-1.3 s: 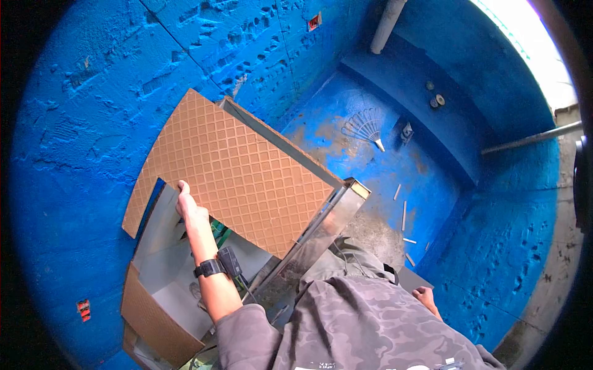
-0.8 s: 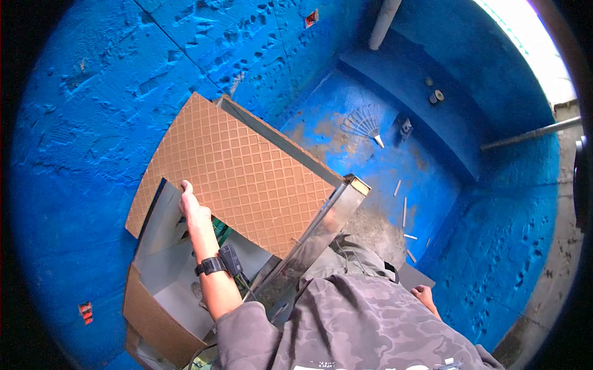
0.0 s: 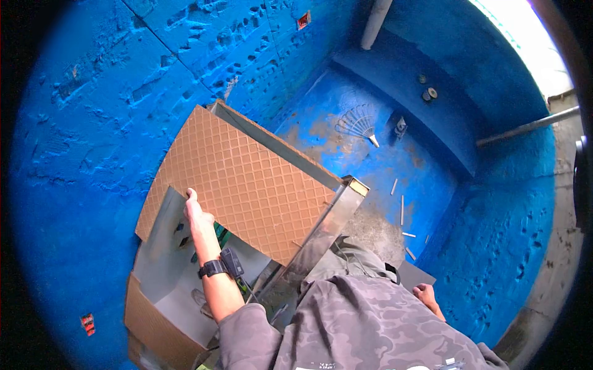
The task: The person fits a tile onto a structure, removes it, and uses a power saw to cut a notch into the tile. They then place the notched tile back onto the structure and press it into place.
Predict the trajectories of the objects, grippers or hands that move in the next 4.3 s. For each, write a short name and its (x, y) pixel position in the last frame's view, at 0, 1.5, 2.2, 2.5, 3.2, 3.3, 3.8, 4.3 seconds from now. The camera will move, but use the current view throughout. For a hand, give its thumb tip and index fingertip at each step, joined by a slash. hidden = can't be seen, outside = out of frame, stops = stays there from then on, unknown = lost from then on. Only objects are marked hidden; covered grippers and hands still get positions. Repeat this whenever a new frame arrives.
brown notched tile with grid pattern: (244, 185) (258, 183) (259, 183) (260, 180) (261, 166) (261, 176) (252, 186) (251, 183)
left hand: (188, 186)/(192, 203) (202, 180)/(207, 195) (204, 179)/(204, 194) (227, 198)/(234, 198) (278, 242)/(277, 242) (277, 244)/(275, 246) (276, 244)/(279, 255) (276, 244)/(276, 253)
right hand: (415, 288)/(414, 292) (410, 298)/(408, 301) (409, 294)/(408, 297) (415, 271)/(415, 275) (347, 182)/(345, 173) (344, 188)/(340, 179) (339, 186)/(333, 181) (340, 187)/(333, 182)

